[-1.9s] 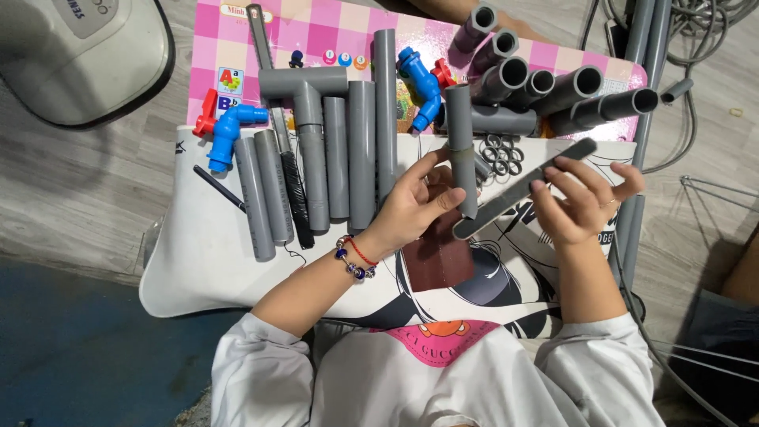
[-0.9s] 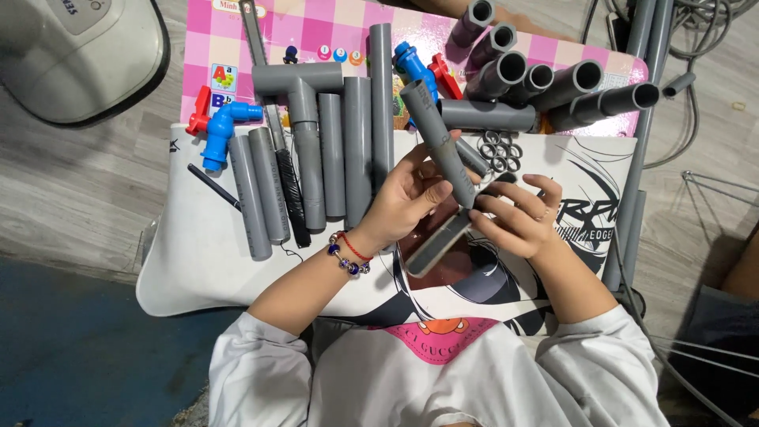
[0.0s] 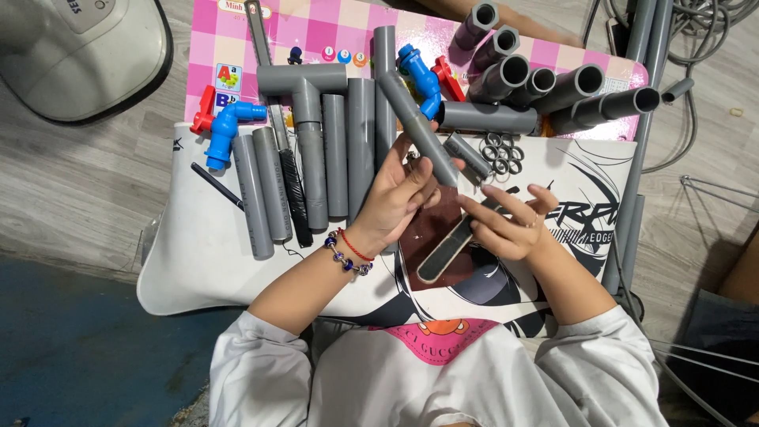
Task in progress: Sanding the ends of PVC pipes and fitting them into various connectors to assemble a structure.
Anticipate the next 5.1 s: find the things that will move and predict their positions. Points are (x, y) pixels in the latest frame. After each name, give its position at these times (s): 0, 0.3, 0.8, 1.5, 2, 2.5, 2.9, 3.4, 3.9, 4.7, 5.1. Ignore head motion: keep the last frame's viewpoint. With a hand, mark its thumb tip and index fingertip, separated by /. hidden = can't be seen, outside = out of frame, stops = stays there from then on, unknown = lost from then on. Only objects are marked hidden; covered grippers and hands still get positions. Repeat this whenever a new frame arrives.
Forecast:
gray PVC pipe with joint and tapered end: (419, 128) (446, 152) (438, 154) (447, 154) (432, 146) (447, 151) (435, 126) (458, 149) (459, 151) (416, 124) (426, 100)
black sanding stick: (466, 235) (475, 219) (504, 190) (479, 217) (499, 190) (473, 213) (500, 203) (501, 202) (498, 199) (533, 147) (489, 181)
left hand: (431, 159)/(434, 127) (462, 189)/(459, 139) (459, 195)/(458, 143) (464, 191)/(457, 139) (455, 185)/(449, 136) (467, 188)/(454, 140) (443, 179)/(441, 128) (460, 196)/(457, 148) (459, 197)/(455, 148) (427, 159)/(418, 129) (419, 128)/(427, 95)
right hand: (466, 229)/(471, 221) (494, 210)/(492, 205) (512, 183)/(515, 179) (498, 190)/(497, 198) (511, 173)/(506, 179) (490, 197)/(487, 201) (527, 185)/(522, 192) (518, 185)/(512, 195) (514, 177)/(514, 188) (540, 161)/(551, 163) (503, 195)/(514, 183)

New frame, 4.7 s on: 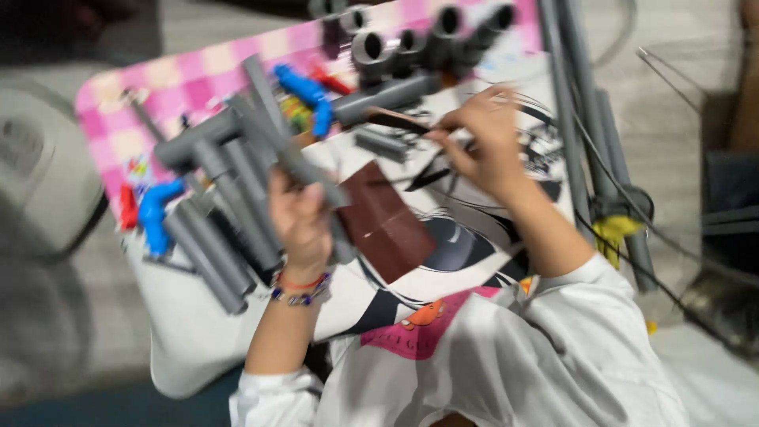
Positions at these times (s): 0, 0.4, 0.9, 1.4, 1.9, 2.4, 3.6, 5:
gray PVC pipe with joint and tapered end: (288, 154) (287, 129) (296, 149) (291, 125) (283, 125) (283, 126) (289, 124) (262, 133)
black sanding stick: (413, 123) (395, 170) (384, 174) (384, 169) (428, 181) (391, 172) (426, 162) (439, 162)
left hand: (313, 182)/(296, 157) (294, 157)/(288, 123) (326, 163)/(302, 142) (299, 168)/(313, 147) (299, 175)/(309, 146) (303, 180)/(312, 148) (312, 188)/(316, 152) (331, 171)/(311, 148)
right hand: (423, 135)/(439, 130) (413, 177)/(421, 160) (388, 200)/(403, 177) (411, 181)/(408, 178) (432, 179)/(428, 178) (424, 165)/(420, 169) (457, 155)/(438, 151) (457, 144)/(453, 138)

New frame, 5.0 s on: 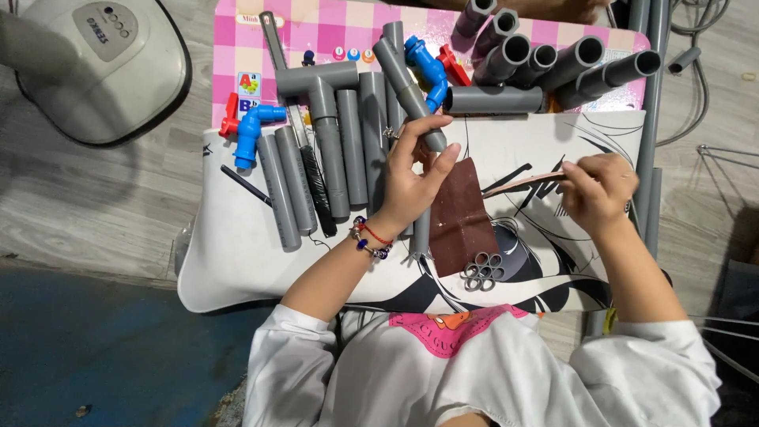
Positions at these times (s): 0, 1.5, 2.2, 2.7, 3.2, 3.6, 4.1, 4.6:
gray PVC pipe with joint and tapered end: (409, 95) (411, 98) (407, 87) (360, 61) (363, 57) (426, 109) (416, 87) (430, 126)
black sanding stick: (540, 180) (534, 151) (455, 236) (428, 198) (414, 187) (460, 194) (479, 183) (497, 176)
cluster of gray PVC rings: (483, 272) (483, 272) (488, 252) (475, 170) (456, 165) (443, 162) stops
left hand: (455, 151)/(448, 124) (456, 149)/(450, 126) (442, 141)/(441, 129) (390, 112)/(383, 98) (385, 119)/(386, 98) (445, 162)/(394, 64) (430, 179)/(416, 101) (443, 185)/(425, 116)
right hand: (565, 170)/(564, 162) (554, 161)/(556, 153) (477, 261)/(480, 225) (438, 220)/(451, 171) (427, 210)/(436, 170) (504, 179)/(493, 162) (499, 169)/(491, 156) (512, 168)/(512, 149)

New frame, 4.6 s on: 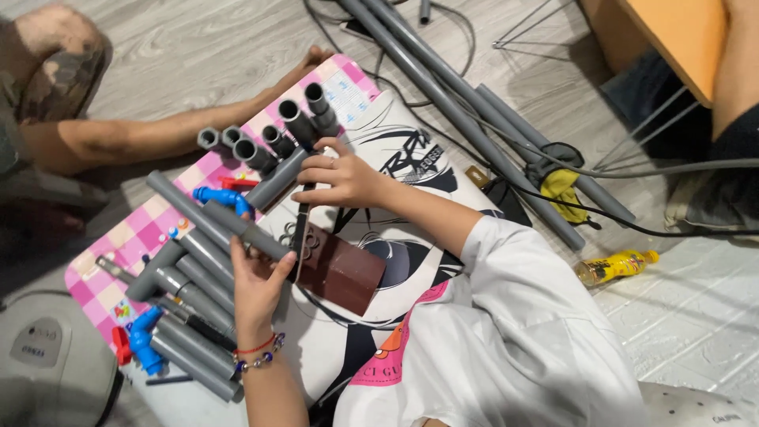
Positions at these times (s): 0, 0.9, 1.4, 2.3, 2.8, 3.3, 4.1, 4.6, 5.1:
gray PVC pipe with joint and tapered end: (247, 230) (244, 222) (244, 224) (268, 224) (270, 231) (251, 236) (253, 233) (224, 242) (222, 242)
black sanding stick: (301, 225) (292, 248) (291, 266) (291, 284) (302, 276) (298, 270) (299, 264) (300, 196) (308, 230)
left hand: (292, 256)/(243, 225) (289, 249)/(246, 212) (288, 249)/(244, 213) (307, 257)/(262, 221) (308, 265)/(266, 226) (295, 264)/(248, 225) (297, 264)/(251, 223) (269, 263)/(232, 228) (266, 259)/(226, 225)
right hand: (302, 213)/(296, 201) (291, 227)/(287, 213) (291, 243)/(283, 228) (291, 251)/(291, 237) (291, 252)/(292, 236) (294, 257)/(282, 241) (294, 252)/(281, 240) (313, 226)/(298, 224) (328, 266)/(314, 260)

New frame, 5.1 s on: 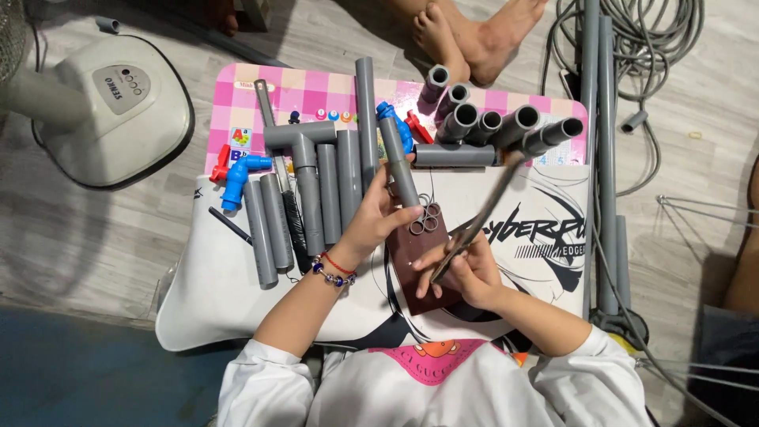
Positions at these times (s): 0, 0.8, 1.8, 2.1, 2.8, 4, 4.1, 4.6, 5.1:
gray PVC pipe with joint and tapered end: (398, 164) (397, 164) (411, 170) (421, 178) (441, 180) (439, 201) stops
black sanding stick: (477, 221) (549, 252) (419, 246) (428, 243) (431, 248) (459, 246) (458, 247) (448, 253) (458, 247)
left hand: (421, 209)/(410, 153) (420, 205)/(408, 150) (424, 220)/(417, 162) (428, 235)/(427, 173) (450, 235)/(439, 182) (446, 250)/(441, 193) stops
right hand: (463, 259)/(459, 246) (503, 249)/(498, 242) (438, 238)/(436, 215) (452, 224)/(453, 219) (455, 217)/(453, 216) (482, 210)/(478, 210) (481, 209)/(477, 210) (474, 213)/(473, 211) (481, 209)/(483, 206)

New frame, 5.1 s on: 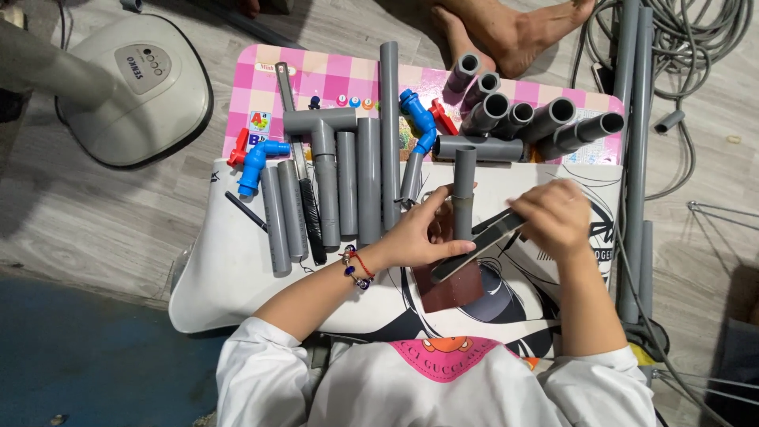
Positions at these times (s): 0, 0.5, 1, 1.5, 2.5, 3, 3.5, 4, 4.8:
gray PVC pipe with joint and tapered end: (463, 195) (461, 198) (447, 191) (445, 184) (462, 185) (458, 197) (462, 177) (468, 180) (471, 186)
black sanding stick: (480, 246) (489, 241) (492, 243) (466, 234) (456, 219) (453, 231) (455, 211) (461, 213) (464, 216)
left hand: (469, 247)/(465, 189) (465, 249)/(462, 190) (461, 245)/(451, 185) (449, 230)/(447, 174) (452, 223)/(461, 192) (450, 225)/(459, 198) (450, 206)/(461, 180) (455, 207)/(465, 178) (459, 217)/(466, 178)
right hand: (508, 207)/(510, 204) (509, 203)/(514, 200) (523, 205)/(513, 192) (486, 212)/(498, 193) (475, 203)/(487, 181) (498, 205)/(508, 185) (601, 289)/(606, 287) (577, 307)/(585, 305) (568, 369)/(585, 379)

